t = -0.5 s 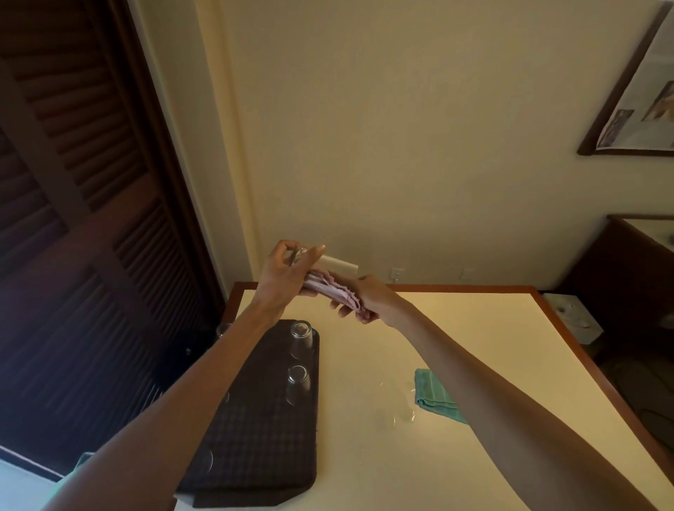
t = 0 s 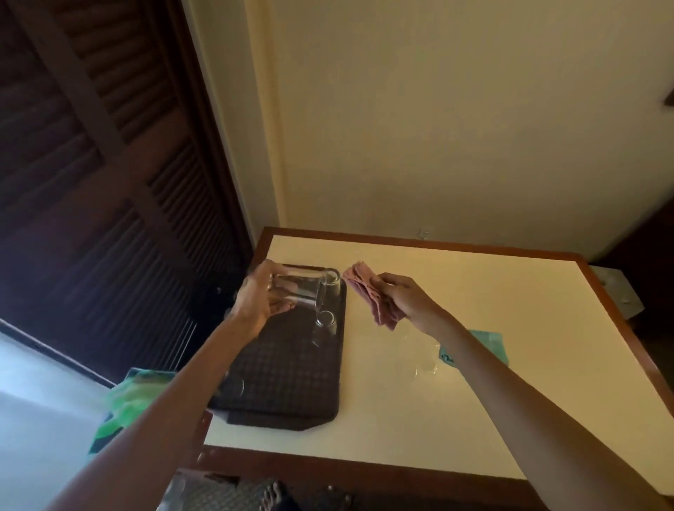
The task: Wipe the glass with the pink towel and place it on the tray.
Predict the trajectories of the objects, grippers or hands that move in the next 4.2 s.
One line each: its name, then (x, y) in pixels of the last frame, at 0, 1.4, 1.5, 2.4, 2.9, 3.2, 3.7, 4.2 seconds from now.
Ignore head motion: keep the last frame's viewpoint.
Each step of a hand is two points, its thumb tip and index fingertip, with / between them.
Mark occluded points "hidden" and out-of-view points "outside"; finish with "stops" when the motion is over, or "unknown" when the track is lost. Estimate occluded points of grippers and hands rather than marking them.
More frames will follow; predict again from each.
clear drinking glass: (297, 288) (317, 386) (317, 386) (317, 386) (317, 386) (317, 386) (317, 386) hidden
pink towel: (372, 294) (378, 330) (377, 331) (421, 317) (477, 343) (477, 348) (448, 326) (385, 311)
green checked towel: (482, 348) (482, 348) (482, 348) (482, 348) (482, 348) (482, 348) (461, 329) (397, 311)
left hand: (286, 267)/(293, 274) (348, 311)/(346, 322) (360, 303)/(360, 316) (410, 297)/(411, 298) (459, 336)/(455, 339) (468, 346)/(450, 329) (432, 315)/(423, 307) (362, 305)/(363, 296)
right hand: (373, 281)/(367, 292) (392, 307)/(373, 320) (397, 295)/(367, 318) (427, 307)/(427, 311) (488, 344)/(492, 346) (486, 350)/(507, 349) (455, 325)/(460, 330) (399, 311)/(406, 306)

